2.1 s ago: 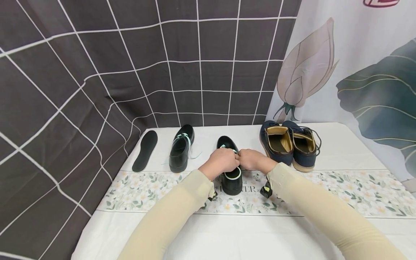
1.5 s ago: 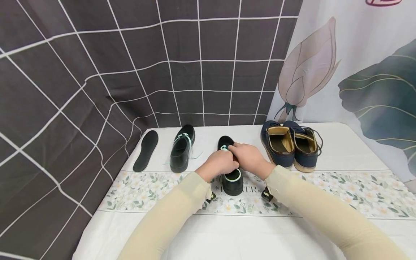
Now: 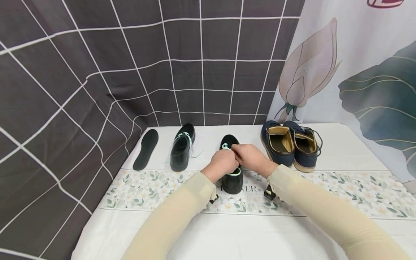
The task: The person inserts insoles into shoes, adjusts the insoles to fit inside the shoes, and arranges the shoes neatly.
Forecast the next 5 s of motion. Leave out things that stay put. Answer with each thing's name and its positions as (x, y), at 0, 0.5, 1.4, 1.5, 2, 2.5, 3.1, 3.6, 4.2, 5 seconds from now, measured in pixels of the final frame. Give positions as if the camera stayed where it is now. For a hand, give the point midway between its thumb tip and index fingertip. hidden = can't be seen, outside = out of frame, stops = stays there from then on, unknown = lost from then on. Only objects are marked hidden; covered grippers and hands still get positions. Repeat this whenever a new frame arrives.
black insole with light green edge: (233, 170) (231, 173) (229, 179) (229, 179) (227, 179) (227, 179) (227, 177) (228, 177) (232, 179) (234, 175)

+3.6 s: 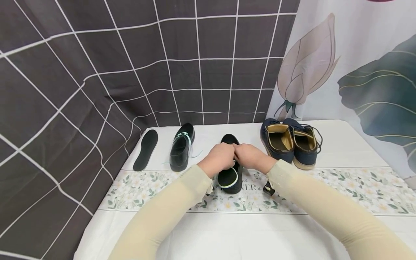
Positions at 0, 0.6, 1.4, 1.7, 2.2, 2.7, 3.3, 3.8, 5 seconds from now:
left hand: (233, 162) (235, 164) (235, 159) (237, 163) (241, 169) (239, 169) (239, 169) (237, 165) (236, 162)

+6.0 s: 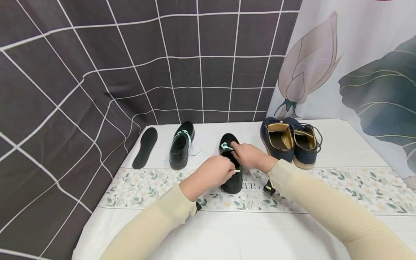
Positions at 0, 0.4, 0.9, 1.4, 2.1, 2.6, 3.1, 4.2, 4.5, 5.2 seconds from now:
left hand: (236, 175) (239, 169) (238, 172) (237, 174) (240, 181) (240, 181) (235, 186) (234, 186) (236, 186) (229, 168)

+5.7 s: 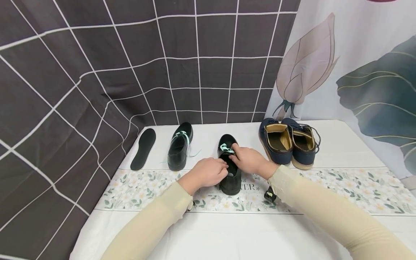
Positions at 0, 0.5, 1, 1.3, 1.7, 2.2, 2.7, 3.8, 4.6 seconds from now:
black leather shoe with mint laces: (229, 165) (229, 165) (229, 164) (230, 164) (230, 164) (218, 155) (205, 143) (208, 145) (206, 146)
left hand: (230, 168) (233, 168) (230, 167) (224, 158) (214, 155) (206, 151) (193, 141) (186, 143) (161, 142)
right hand: (234, 155) (234, 155) (235, 157) (238, 156) (240, 153) (230, 145) (218, 132) (215, 135) (206, 138)

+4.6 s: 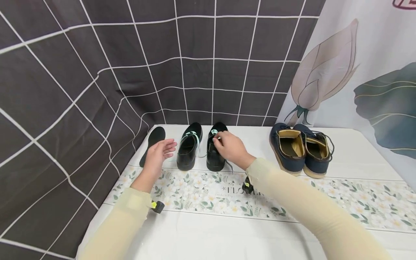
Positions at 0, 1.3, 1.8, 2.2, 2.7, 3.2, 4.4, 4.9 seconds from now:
black leather shoe with mint laces: (189, 147) (189, 145) (184, 144) (182, 144) (183, 145) (188, 143) (250, 167) (250, 171)
left hand: (172, 141) (171, 149) (170, 147) (176, 147) (177, 148) (182, 148) (241, 168) (247, 178)
right hand: (216, 140) (183, 163) (183, 167) (183, 168) (184, 172) (194, 177) (250, 205) (251, 200)

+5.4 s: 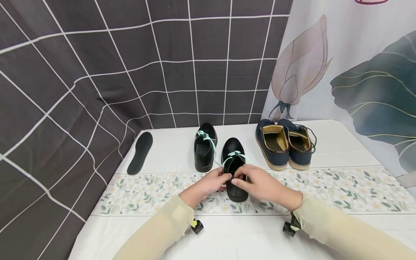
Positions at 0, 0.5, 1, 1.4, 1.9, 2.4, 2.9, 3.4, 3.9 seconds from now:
left hand: (234, 173) (234, 173) (234, 173) (233, 173) (232, 172) (231, 172) (216, 168) (176, 152) (147, 148)
right hand: (236, 182) (236, 164) (238, 160) stops

